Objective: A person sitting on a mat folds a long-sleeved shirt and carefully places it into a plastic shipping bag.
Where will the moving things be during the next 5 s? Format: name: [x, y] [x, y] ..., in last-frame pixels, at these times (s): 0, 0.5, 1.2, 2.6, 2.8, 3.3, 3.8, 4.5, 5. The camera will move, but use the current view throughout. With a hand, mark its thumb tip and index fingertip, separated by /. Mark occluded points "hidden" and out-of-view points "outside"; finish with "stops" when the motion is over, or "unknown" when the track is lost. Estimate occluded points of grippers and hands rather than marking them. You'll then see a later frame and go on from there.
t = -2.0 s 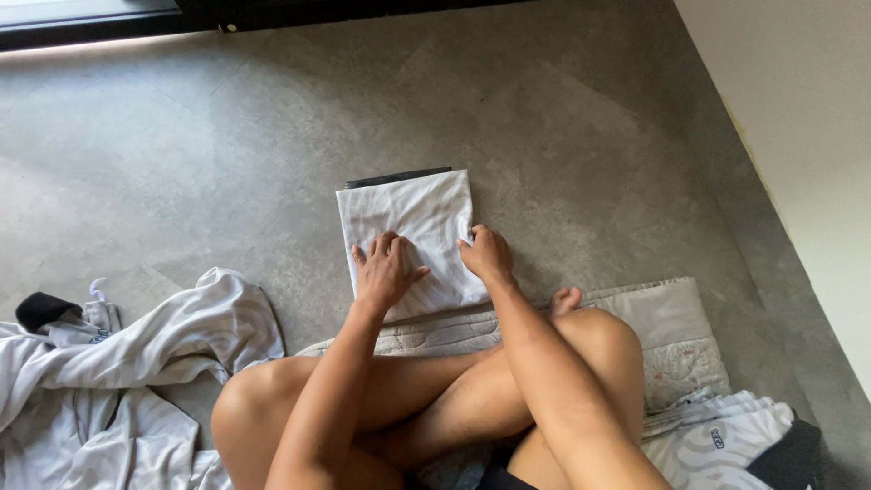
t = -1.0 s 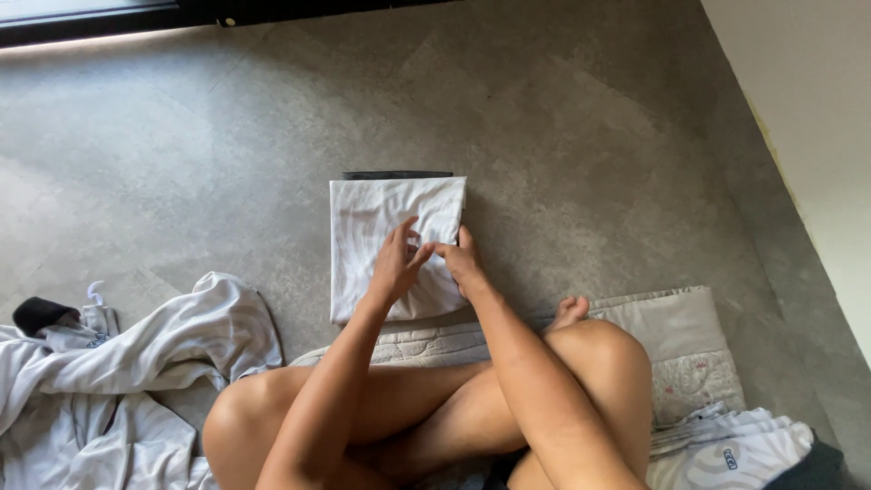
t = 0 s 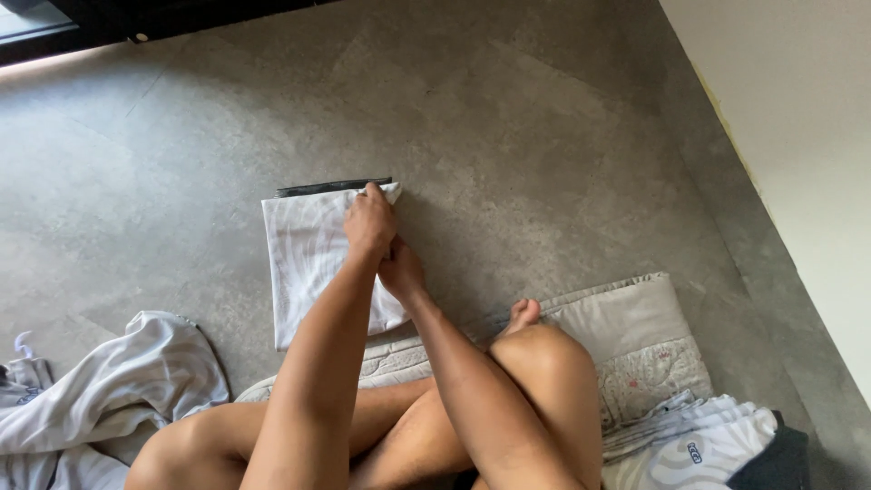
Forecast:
white polo shirt with black collar and round badge: [335, 264] [337, 270] [339, 291] [346, 311] [355, 311] [360, 309] [353, 280] [350, 278] [353, 273]
left hand: [381, 202]/[374, 202] [336, 218]/[339, 207] [311, 246]/[330, 253] [314, 271]/[328, 270] [322, 271]/[333, 271] [322, 272]/[331, 271] [294, 257]/[303, 255] [283, 248]/[267, 246] [279, 267]/[264, 258]
right hand: [374, 256]/[382, 237] [392, 238]/[379, 240] [397, 245]/[390, 238] [380, 243]/[375, 222] [381, 244]/[374, 224] [390, 244]/[381, 225] [409, 231]/[405, 220] [382, 221]/[406, 197] [402, 237]/[409, 225]

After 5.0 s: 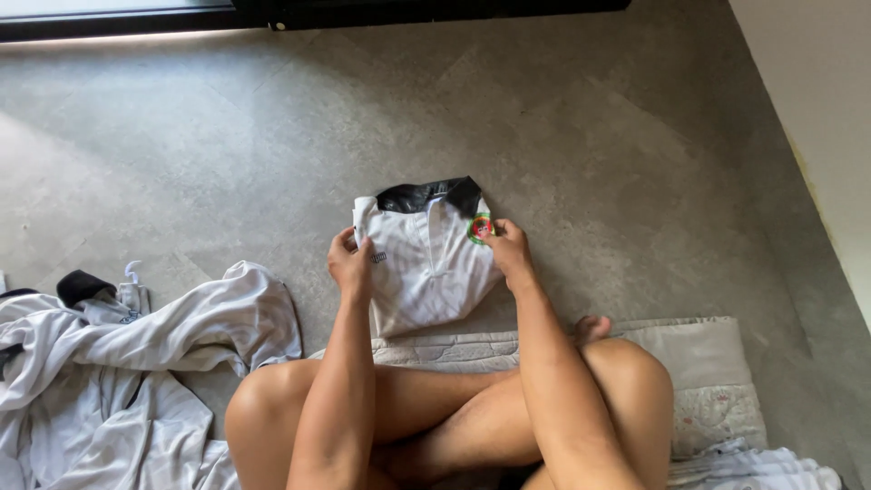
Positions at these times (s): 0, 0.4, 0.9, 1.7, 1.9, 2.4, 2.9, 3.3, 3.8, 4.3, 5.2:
white polo shirt with black collar and round badge: [429, 259] [429, 251] [429, 236] [437, 252] [432, 254] [467, 246] [478, 244] stops
left hand: [366, 240]/[352, 230] [386, 272]/[373, 267] [378, 269]/[365, 258] [403, 325]/[378, 303] [386, 263]/[363, 247] [413, 292]/[407, 260] [389, 246]/[379, 225] [402, 223]/[397, 217] [400, 214]/[407, 209] [407, 214]/[413, 211] [407, 224]/[411, 223]
right hand: [480, 234]/[487, 225] [482, 248]/[490, 243] [478, 239]/[489, 231] [506, 269]/[511, 247] [448, 255]/[452, 228] [458, 278]/[454, 267] [428, 290]/[425, 260] [402, 282]/[402, 250] [417, 257]/[412, 226] [404, 271]/[400, 249] [440, 230]/[436, 220]

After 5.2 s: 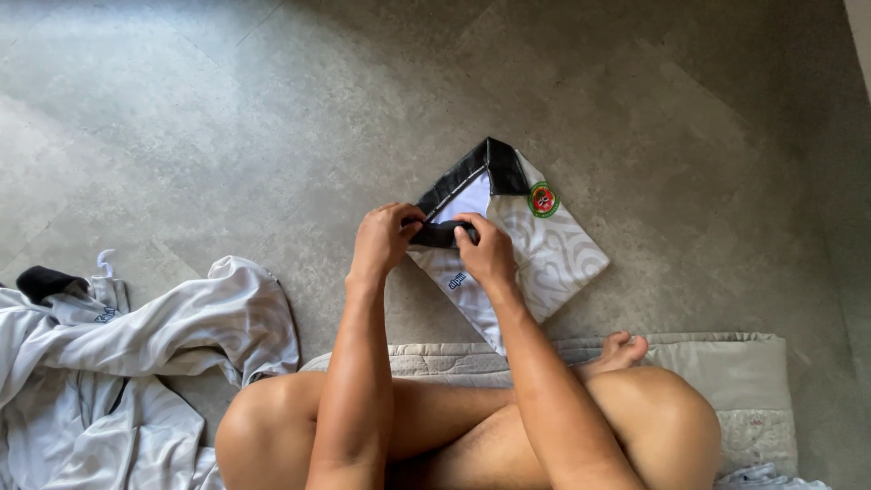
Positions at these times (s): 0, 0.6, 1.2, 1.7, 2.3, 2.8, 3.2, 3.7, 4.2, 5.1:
left hand: [420, 222]/[423, 220] [421, 220]/[421, 214] [456, 220]/[448, 223] [458, 249]/[458, 222] [459, 245]/[459, 218] [460, 238]/[460, 218] [466, 248]/[460, 213] [469, 248]/[458, 209] [469, 249]/[475, 215] [486, 255]/[461, 213]
right hand: [457, 228]/[452, 217] [458, 228]/[466, 214] [421, 284]/[440, 235] [488, 239]/[482, 226] [490, 225]/[496, 209] [482, 232]/[480, 215] [478, 238]/[472, 215] [472, 249]/[471, 225] [482, 253]/[481, 221] [462, 270]/[479, 228]

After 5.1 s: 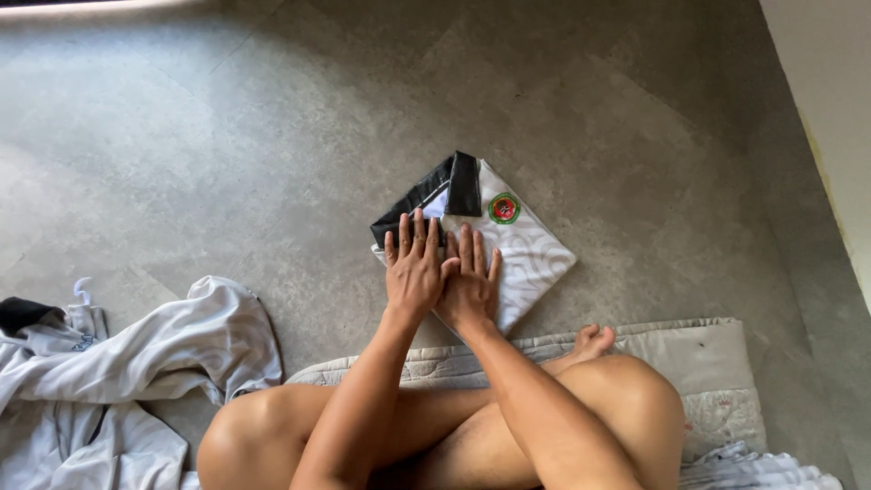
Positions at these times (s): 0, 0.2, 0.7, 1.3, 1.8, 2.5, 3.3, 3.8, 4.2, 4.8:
white polo shirt with black collar and round badge: [471, 250] [471, 250] [471, 250] [471, 250] [471, 250] [471, 250] [466, 265] [436, 257] [436, 260] [432, 239]
left hand: [459, 258]/[433, 220] [460, 260]/[438, 218] [457, 256]/[443, 221] [448, 257]/[432, 218] [446, 255]/[439, 223] [387, 263]/[357, 250] [424, 294]/[392, 286] [383, 279]/[354, 265] [386, 318]/[359, 288] [372, 303]/[349, 275]
right hand: [437, 275]/[451, 234] [437, 274]/[449, 234] [435, 277]/[451, 233] [435, 268]/[441, 239] [434, 267]/[442, 227] [502, 226]/[523, 197] [514, 246]/[530, 244] [486, 269]/[496, 266] [501, 256]/[518, 242] [496, 275]/[522, 247]

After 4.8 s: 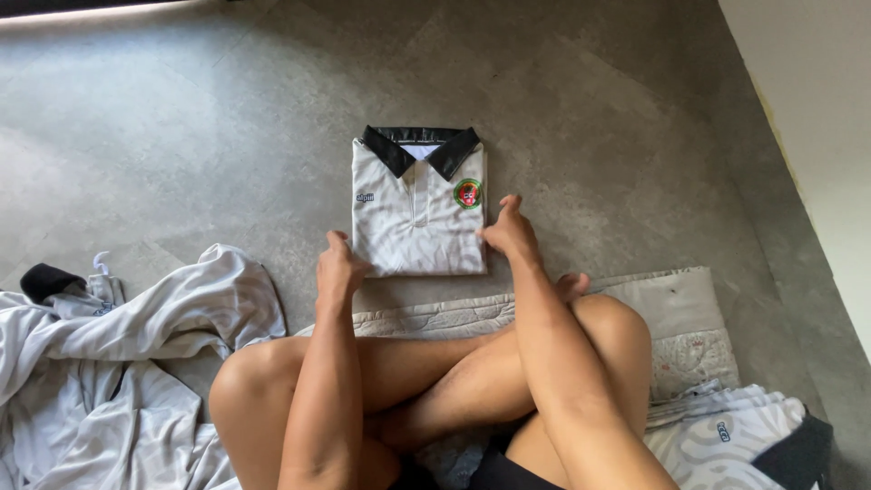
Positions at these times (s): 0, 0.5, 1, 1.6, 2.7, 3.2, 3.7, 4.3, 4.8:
left hand: [367, 267]/[344, 241] [387, 290]/[355, 263] [367, 233]/[347, 223] [359, 171]/[354, 160] [361, 166]/[349, 153] [353, 170]/[344, 151] [365, 184]/[360, 165] [398, 195]/[361, 172] [392, 196]/[361, 168]
right hand: [479, 234]/[502, 208] [476, 226]/[496, 211] [474, 199]/[484, 183] [468, 155]/[468, 143] [475, 150]/[479, 146] [478, 161]/[495, 143] [452, 154]/[473, 128] [429, 184]/[452, 151] [404, 216]/[420, 178]

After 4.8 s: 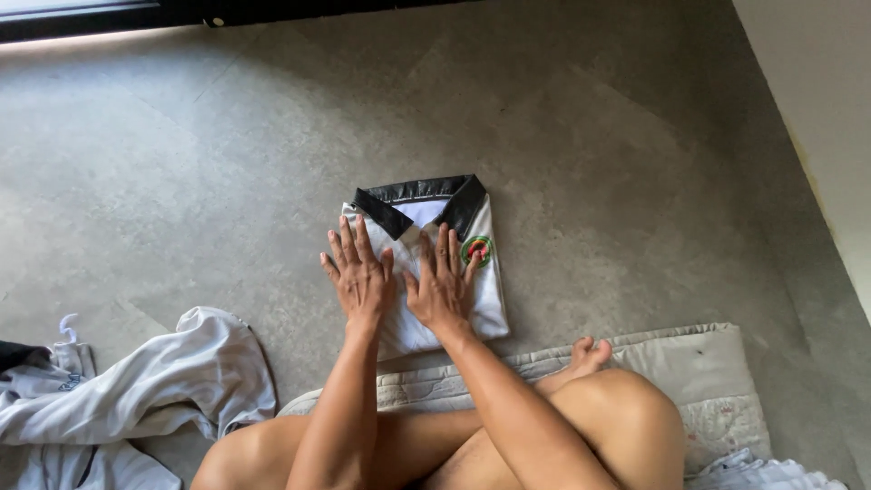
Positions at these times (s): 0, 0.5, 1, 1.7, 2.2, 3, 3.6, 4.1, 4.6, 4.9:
left hand: [391, 250]/[357, 220] [404, 251]/[385, 220] [414, 251]/[395, 217] [406, 252]/[401, 222] [405, 255]/[401, 221] [406, 257]/[412, 233] [405, 256]/[411, 240] [403, 257]/[405, 224] [405, 258]/[413, 223] [410, 256]/[413, 224]
right hand: [404, 273]/[423, 233] [411, 274]/[414, 235] [413, 266]/[412, 231] [407, 265]/[416, 223] [414, 271]/[420, 229] [426, 230]/[425, 228] [432, 257]/[430, 224] [419, 261]/[414, 231] [424, 266]/[412, 238] [416, 249]/[420, 212]

